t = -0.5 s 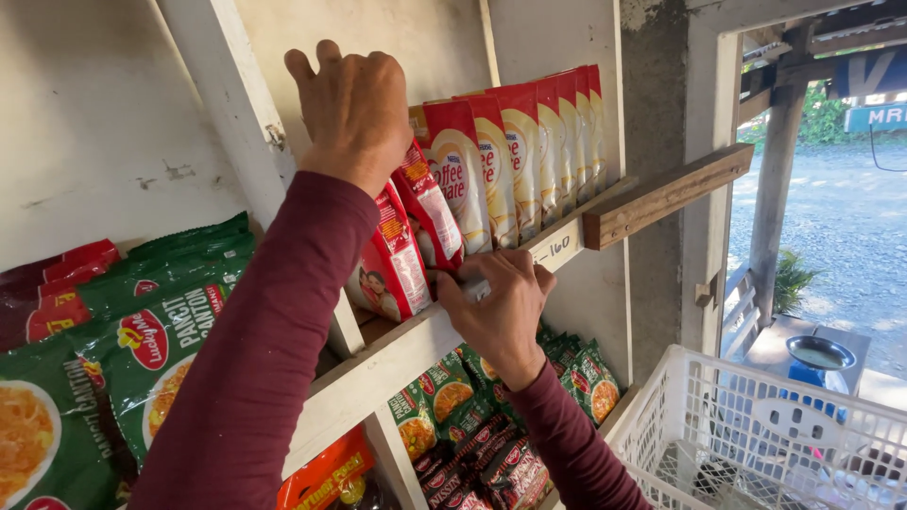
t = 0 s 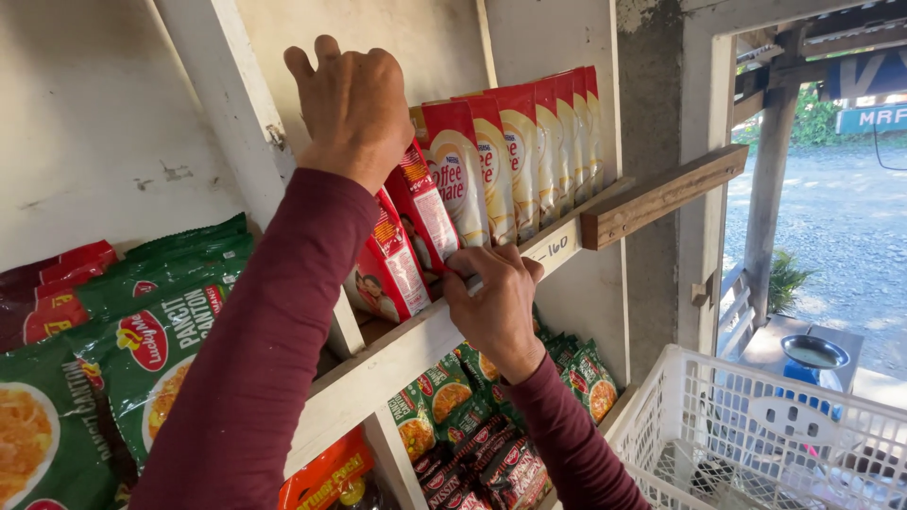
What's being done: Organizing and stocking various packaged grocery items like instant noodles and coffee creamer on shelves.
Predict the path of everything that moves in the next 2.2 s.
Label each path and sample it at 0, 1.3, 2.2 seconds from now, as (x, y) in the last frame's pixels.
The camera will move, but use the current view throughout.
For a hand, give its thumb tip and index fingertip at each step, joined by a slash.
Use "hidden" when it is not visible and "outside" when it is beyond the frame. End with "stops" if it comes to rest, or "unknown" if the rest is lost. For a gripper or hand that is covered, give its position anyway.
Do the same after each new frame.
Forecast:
red pouch with white side label: (422, 210) (436, 210) (452, 240)
left hand: (381, 113)/(379, 111) (373, 149)/(364, 131) (420, 245)/(412, 229)
right hand: (455, 280)/(452, 266) (434, 292)/(466, 271) (464, 423)/(463, 372)

